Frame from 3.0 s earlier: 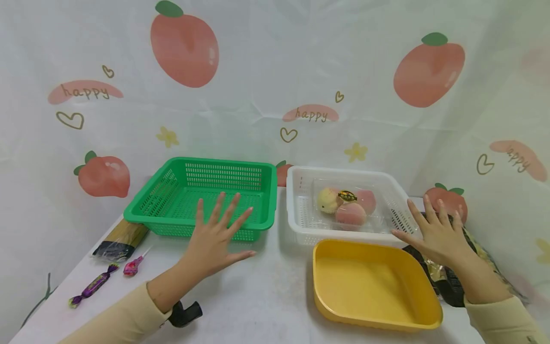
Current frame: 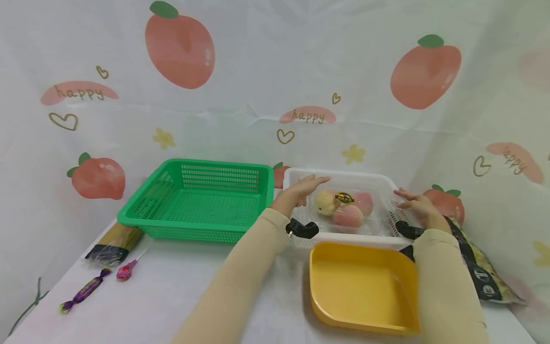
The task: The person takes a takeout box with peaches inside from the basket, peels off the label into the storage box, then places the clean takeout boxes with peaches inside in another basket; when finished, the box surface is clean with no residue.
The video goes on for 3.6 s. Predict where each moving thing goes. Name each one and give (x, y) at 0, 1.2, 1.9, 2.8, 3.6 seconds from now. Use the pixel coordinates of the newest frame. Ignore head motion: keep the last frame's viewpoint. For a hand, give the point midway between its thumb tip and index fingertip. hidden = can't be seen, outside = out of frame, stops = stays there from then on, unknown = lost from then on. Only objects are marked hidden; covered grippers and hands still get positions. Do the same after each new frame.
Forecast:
clear plastic box of peaches: (344, 207) (344, 207) (346, 206) (345, 199) (341, 188)
black and yellow sticker label: (344, 198) (344, 198) (346, 198) (346, 189) (339, 177)
left hand: (321, 178) (315, 191) (316, 193) (314, 182) (303, 175)

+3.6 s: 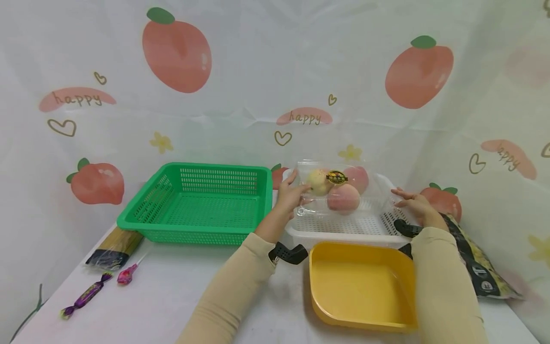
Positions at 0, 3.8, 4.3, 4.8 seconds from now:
clear plastic box of peaches: (339, 188) (249, 299) (251, 295) (252, 294)
black and yellow sticker label: (336, 177) (245, 283) (251, 278) (252, 277)
left hand: (301, 176) (194, 286) (199, 275) (212, 267)

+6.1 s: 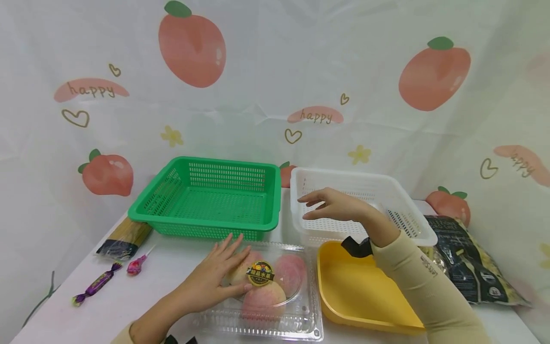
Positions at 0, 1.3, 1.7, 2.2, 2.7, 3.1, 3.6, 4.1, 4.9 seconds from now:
black and yellow sticker label: (260, 273) (261, 273) (261, 274) (260, 273) (261, 273) (264, 269) (279, 255) (305, 255) (340, 268)
right hand: (298, 212) (253, 265) (255, 268) (255, 268) (256, 267) (259, 260) (277, 250) (304, 250) (338, 264)

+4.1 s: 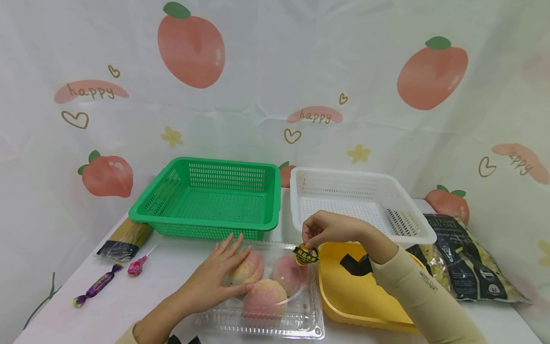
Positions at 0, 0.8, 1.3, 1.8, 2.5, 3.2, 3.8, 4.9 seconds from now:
black and yellow sticker label: (306, 254) (340, 266) (347, 272) (347, 281) (349, 280) (353, 277) stops
right hand: (304, 249) (338, 262) (346, 268) (349, 275) (351, 275) (347, 265) (314, 242) (261, 177)

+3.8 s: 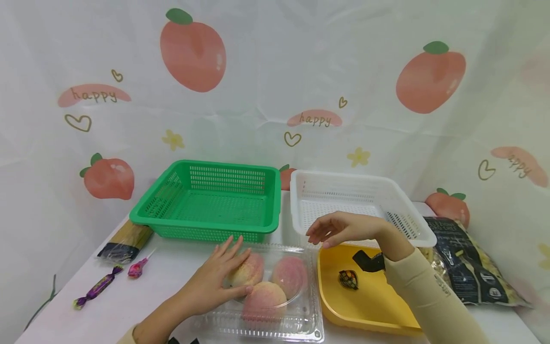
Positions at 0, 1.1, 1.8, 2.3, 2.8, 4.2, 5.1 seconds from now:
right hand: (313, 244) (261, 179) (260, 162) (269, 173) (277, 176) (267, 181) (271, 184)

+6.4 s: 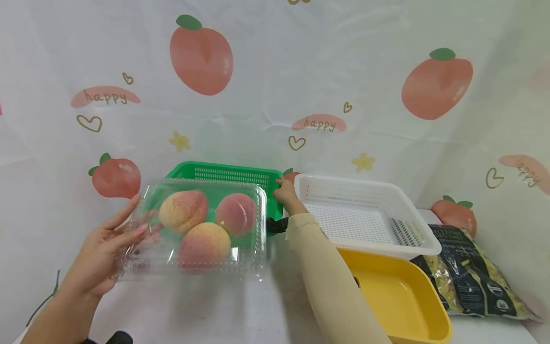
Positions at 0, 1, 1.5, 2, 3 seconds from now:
clear plastic box of peaches: (199, 229) (225, 174) (228, 181) (232, 192) (236, 198)
left hand: (136, 213) (188, 150) (198, 156) (204, 166) (203, 181)

